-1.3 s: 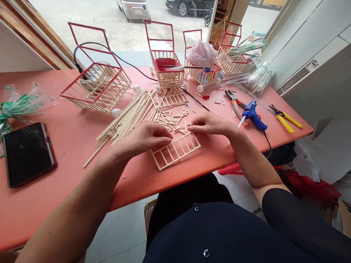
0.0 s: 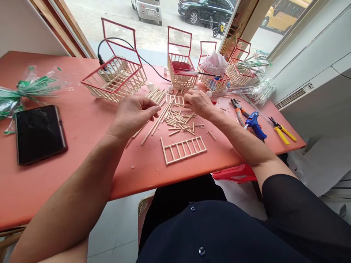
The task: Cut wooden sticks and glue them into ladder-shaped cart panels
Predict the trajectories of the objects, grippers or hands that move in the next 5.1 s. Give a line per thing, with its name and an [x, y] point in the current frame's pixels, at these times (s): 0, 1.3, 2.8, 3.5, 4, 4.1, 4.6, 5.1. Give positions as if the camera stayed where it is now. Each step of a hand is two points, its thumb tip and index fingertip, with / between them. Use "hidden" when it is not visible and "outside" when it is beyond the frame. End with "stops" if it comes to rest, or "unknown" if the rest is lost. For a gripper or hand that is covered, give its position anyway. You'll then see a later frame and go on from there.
ladder-shaped wooden stick panel: [178, 99] [181, 149] [184, 149] stops
left hand: [161, 108]/[159, 115] [163, 114]/[162, 120] [168, 120]/[163, 125] [169, 121]/[164, 126] [169, 123]/[165, 127] [169, 123]/[164, 127] [170, 122]/[164, 128] [169, 128]/[169, 130]
right hand: [186, 104]/[185, 104] [195, 149]/[195, 149] [198, 152]/[193, 140] [197, 152]/[192, 139] [198, 152]/[193, 135] [199, 152]/[194, 135] [196, 152]/[190, 139] [186, 158]/[182, 135]

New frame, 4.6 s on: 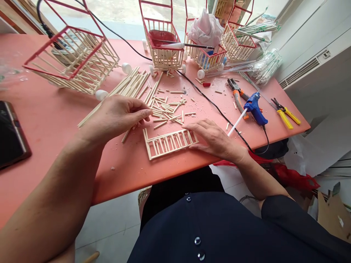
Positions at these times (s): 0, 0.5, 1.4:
left hand: [153, 112]/[149, 119] [153, 119]/[155, 121] [152, 122]/[151, 129]
right hand: [188, 144]/[180, 130] [176, 152]/[169, 127] [157, 155]/[156, 139]

